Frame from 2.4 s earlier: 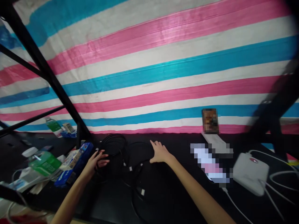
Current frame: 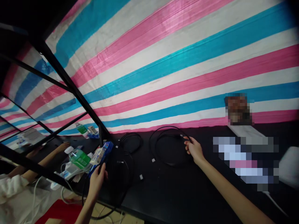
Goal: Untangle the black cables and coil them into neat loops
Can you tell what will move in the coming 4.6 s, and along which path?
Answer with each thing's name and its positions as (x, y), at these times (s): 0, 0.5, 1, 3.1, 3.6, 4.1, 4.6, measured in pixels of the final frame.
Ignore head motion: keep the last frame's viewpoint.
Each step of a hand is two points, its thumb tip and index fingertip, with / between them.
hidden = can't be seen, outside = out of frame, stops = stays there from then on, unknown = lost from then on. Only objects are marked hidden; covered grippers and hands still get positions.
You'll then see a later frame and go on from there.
thin black cable: (172, 146) (170, 147) (170, 146) (165, 123) (165, 131) (161, 129) (165, 119)
thick black cable: (107, 185) (108, 170) (109, 151) hidden hidden hidden (125, 150)
right hand: (187, 143)/(184, 138) (186, 144)/(184, 138) (184, 143)/(183, 138) (183, 105)/(178, 101) (176, 111)/(173, 108) (171, 120)/(169, 121) (189, 100)/(184, 104)

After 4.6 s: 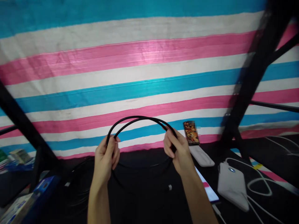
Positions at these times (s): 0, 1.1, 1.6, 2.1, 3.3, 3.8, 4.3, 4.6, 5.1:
thin black cable: (141, 149) (155, 148) (147, 149) (145, 154) (138, 139) (138, 131) (139, 149) (140, 148) (146, 138)
left hand: (114, 138)/(118, 142) (134, 146)/(120, 140) (130, 152)/(132, 152) (125, 144)/(133, 137) (128, 136)/(126, 144) (127, 133)/(126, 135) (126, 140)/(127, 138) (129, 137)/(129, 137) (137, 134)/(134, 134)

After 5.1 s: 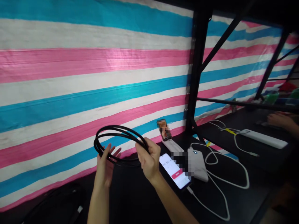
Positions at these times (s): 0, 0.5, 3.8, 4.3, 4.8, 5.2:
thin black cable: (121, 146) (113, 153) (121, 179) stops
thick black cable: hidden hidden hidden (110, 162) (130, 161) (125, 163)
left hand: (113, 144)/(109, 145) (102, 148)/(97, 153) unknown
right hand: (135, 142)/(141, 154) (126, 145)/(127, 142) (121, 165)/(120, 164) (110, 157)/(97, 158) (118, 164)/(105, 164) (128, 176)/(114, 205)

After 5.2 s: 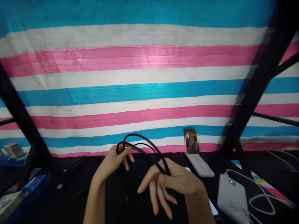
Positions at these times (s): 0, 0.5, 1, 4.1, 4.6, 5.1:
thick black cable: (143, 159) (129, 160) (130, 170) (141, 148) (122, 151) (126, 152)
left hand: (132, 144)/(133, 147) (116, 137)/(120, 145) (120, 157)/(116, 163) (131, 142)/(125, 145) unknown
right hand: (154, 172)/(134, 192) (142, 144)/(139, 148) (132, 158)/(131, 158) (176, 143)/(166, 151) (139, 152)/(135, 151) (146, 142)/(141, 139)

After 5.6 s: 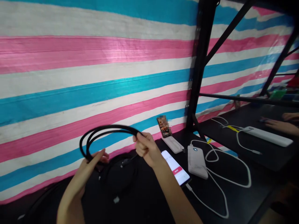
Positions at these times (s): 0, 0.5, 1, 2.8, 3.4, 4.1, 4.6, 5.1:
thick black cable: (111, 149) (109, 144) (108, 149) (102, 164) (115, 151) (114, 171) (118, 174) (117, 178)
left hand: (105, 150)/(106, 157) (96, 140)/(101, 149) (95, 149)/(93, 150) (112, 159)/(113, 153) (105, 149)/(102, 155) (108, 162)/(100, 175) (105, 168)/(103, 175) unknown
right hand: (138, 134)/(133, 142) (131, 129)/(128, 127) (126, 138)/(134, 122) (102, 174)/(120, 174) (129, 133)/(130, 137) (126, 152)/(124, 152) (130, 158)/(129, 158) (129, 151)/(130, 149)

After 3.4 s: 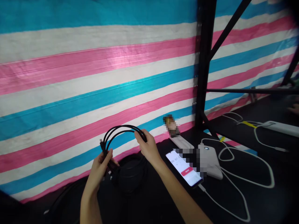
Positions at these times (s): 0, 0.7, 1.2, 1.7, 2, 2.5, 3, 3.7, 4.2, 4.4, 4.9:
thick black cable: (124, 149) (125, 169) (128, 173) (127, 177) stops
small coiled black cable: (70, 200) (70, 200) (70, 200) (70, 200) (77, 203) (62, 196) (87, 160) (112, 152) (108, 162) (111, 161) (114, 160)
left hand: (115, 149)/(113, 155) (118, 162)/(111, 174) (116, 168)/(114, 174) unknown
right hand: (136, 133)/(137, 137) (135, 152)/(133, 152) (139, 158)/(138, 158) (138, 151)/(138, 149) (137, 151)/(137, 150) (136, 152)/(135, 152) (123, 145)/(121, 148) (128, 141)/(128, 138) (137, 145)/(133, 137) (139, 144)/(131, 140) (137, 140)/(130, 138)

